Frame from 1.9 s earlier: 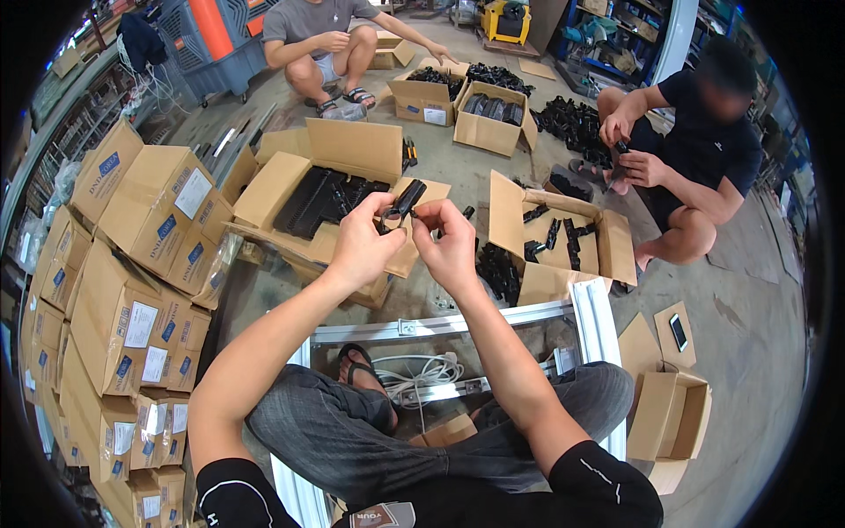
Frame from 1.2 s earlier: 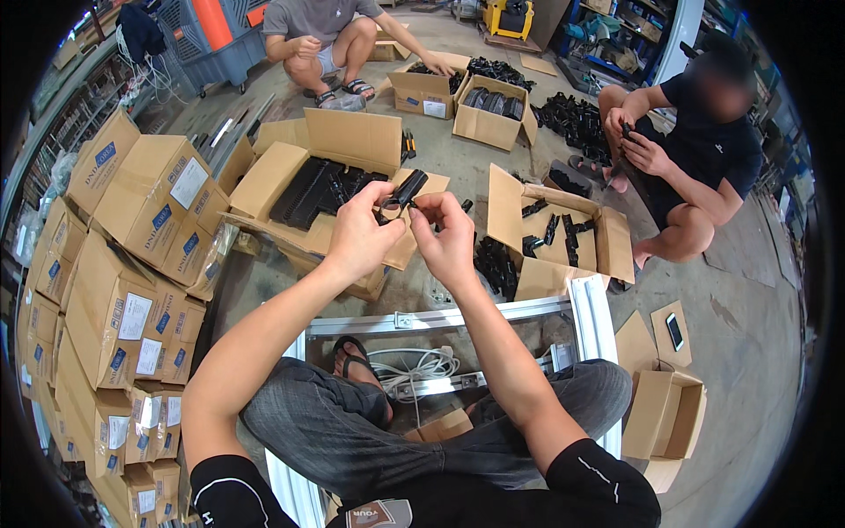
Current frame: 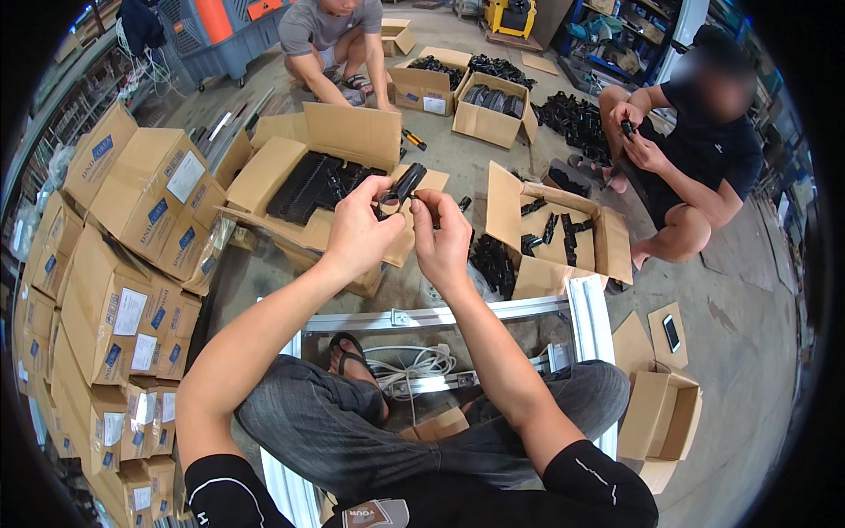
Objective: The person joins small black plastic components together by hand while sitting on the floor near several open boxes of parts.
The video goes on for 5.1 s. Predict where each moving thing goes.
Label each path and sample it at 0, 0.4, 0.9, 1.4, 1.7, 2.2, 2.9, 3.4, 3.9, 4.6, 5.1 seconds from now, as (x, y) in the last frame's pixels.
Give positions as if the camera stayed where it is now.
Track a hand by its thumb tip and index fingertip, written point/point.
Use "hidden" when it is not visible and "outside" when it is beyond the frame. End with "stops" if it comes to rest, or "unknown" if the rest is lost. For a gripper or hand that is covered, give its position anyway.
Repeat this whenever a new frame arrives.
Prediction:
black pipe joint clamp: (401, 187) (405, 187) (406, 188) (405, 190) (403, 190) (405, 189) (404, 196) (404, 199) (400, 229) (382, 249) (496, 265)
left hand: (399, 215)/(397, 187) (400, 216)/(397, 187) (403, 217)/(398, 188) (404, 217)/(399, 189) (404, 217)/(398, 189) (406, 216)/(401, 188) (406, 218)/(405, 195) (406, 217)/(404, 200) (402, 215)/(412, 218) (383, 201)/(382, 246) (275, 140)/(353, 157)
right hand: (416, 204)/(421, 197) (419, 200)/(421, 202) (417, 202)/(420, 206) (416, 207)/(422, 205) (416, 205)/(423, 206) (415, 203)/(424, 213) (431, 205)/(434, 192) (427, 199)/(433, 207) (436, 220)/(422, 179) (404, 265)/(401, 245) (488, 281)/(495, 280)

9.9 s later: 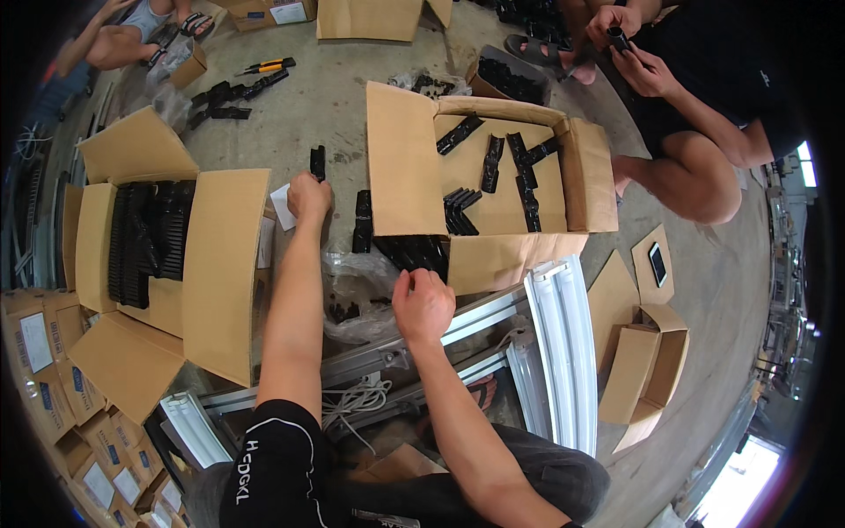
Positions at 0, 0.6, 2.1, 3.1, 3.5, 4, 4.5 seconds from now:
black clamp half: hidden hidden (193, 471) (131, 464) (142, 464) (152, 449) (261, 493)
black clamp half: (317, 166) (316, 167) (199, 477) (135, 461) (146, 462) (155, 457) (263, 513)
small black bolt: hidden hidden hidden hidden (359, 278) (296, 303) hidden
left hand: (322, 183)/(315, 181) (321, 185)/(314, 183) (203, 476)/(188, 459) (136, 464)/(127, 459) (145, 459)/(137, 454) (156, 447)/(149, 437) (236, 501)/(233, 478)
right hand: (406, 273)/(413, 286) (407, 271)/(414, 284) (358, 279)/(353, 278) (389, 292)/(384, 282) (366, 288)/(371, 284) (296, 279)/(287, 292) (275, 485)/(227, 428)

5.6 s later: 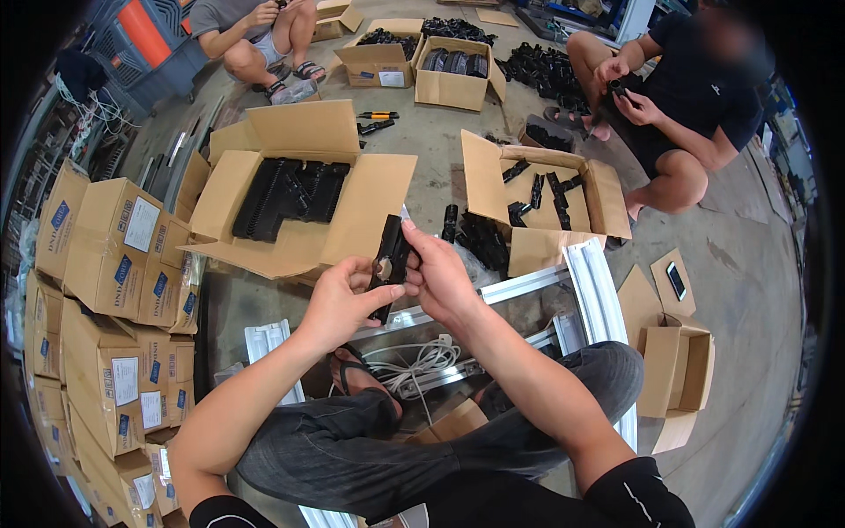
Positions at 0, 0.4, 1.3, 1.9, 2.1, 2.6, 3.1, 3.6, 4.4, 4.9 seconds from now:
black clamp half: (388, 267) (391, 265) (394, 261) (397, 265) (394, 263) (393, 262) (393, 265) (376, 245) stops
black clamp half: (393, 268) (396, 266) (398, 264) (401, 267) (398, 265) (397, 263) (397, 265) (380, 246) stops
left hand: (399, 291)/(382, 271) (398, 292)/(381, 268) (398, 305)/(396, 284) (402, 306)/(394, 293) (397, 302)/(392, 284) (394, 300)/(394, 277) (397, 305)/(399, 282) (385, 283)/(388, 264) stops
right hand: (408, 223)/(398, 243) (411, 221)/(405, 241) (397, 235)/(399, 228) (395, 234)/(398, 230) (399, 227)/(401, 230) (402, 229)/(401, 229) (404, 226)/(402, 232) (414, 222)/(401, 225) (407, 226)/(400, 223) (409, 231)/(400, 223)

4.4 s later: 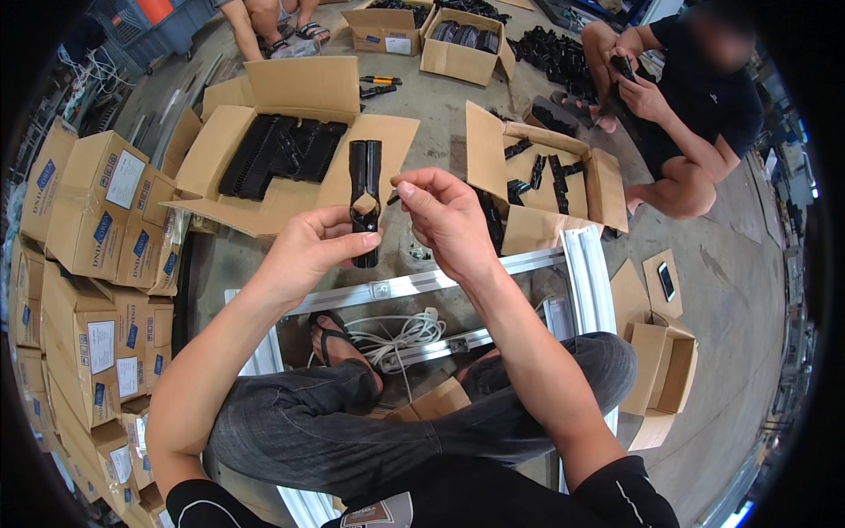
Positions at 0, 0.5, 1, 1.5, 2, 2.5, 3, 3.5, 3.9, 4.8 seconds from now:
black clamp half: (366, 202) (368, 205) (370, 209) (373, 212) (374, 213) (371, 213) (373, 232) (364, 239) (358, 226) (356, 218)
black clamp half: (371, 203) (373, 206) (375, 211) (379, 213) (378, 215) (373, 217) (376, 234) (366, 241) (360, 228) (358, 219)
left hand: (373, 238)/(376, 224) (374, 242)/(378, 227) (375, 249)/(380, 226) (379, 252)/(382, 228) (378, 255)/(381, 228) (368, 257)/(363, 234) (380, 261)/(369, 228) (376, 243)/(378, 229) (368, 224)/(367, 213) (355, 228)/(358, 214)
right hand: (407, 188)/(398, 184) (408, 192)/(399, 184) (399, 195)/(397, 186) (399, 195)/(397, 191) (398, 198)/(396, 196) (400, 192)/(399, 202) (391, 200)/(393, 208) (394, 193)/(386, 208) (444, 205)/(437, 220) (413, 245)/(411, 246)

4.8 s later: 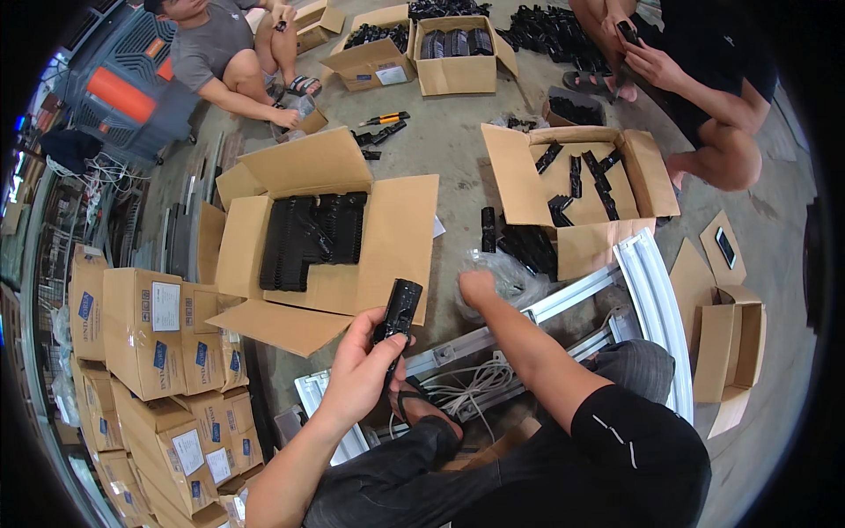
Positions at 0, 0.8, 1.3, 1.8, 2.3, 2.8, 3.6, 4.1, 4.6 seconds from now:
black clamp half: (396, 323) (381, 308) (377, 302) (350, 300) (359, 293) (363, 291) (352, 299) stops
black clamp half: (399, 325) (385, 309) (381, 302) (355, 301) (365, 293) (368, 290) (357, 300) stops
left hand: (397, 338)/(397, 316) (386, 323)/(386, 305) (381, 315)/(378, 286) (366, 321)/(353, 292) (372, 311)/(356, 287) (374, 314)/(352, 287) (365, 316)/(348, 289) (364, 322)/(347, 295) (363, 322)/(345, 296)
right hand: (467, 285)/(466, 286) (471, 290)/(472, 284) (447, 256)/(450, 252) (390, 292)/(385, 277) (381, 307)/(378, 295) (384, 302)/(380, 288) (380, 316)/(375, 309) (376, 311)/(376, 302) (378, 311)/(377, 301)

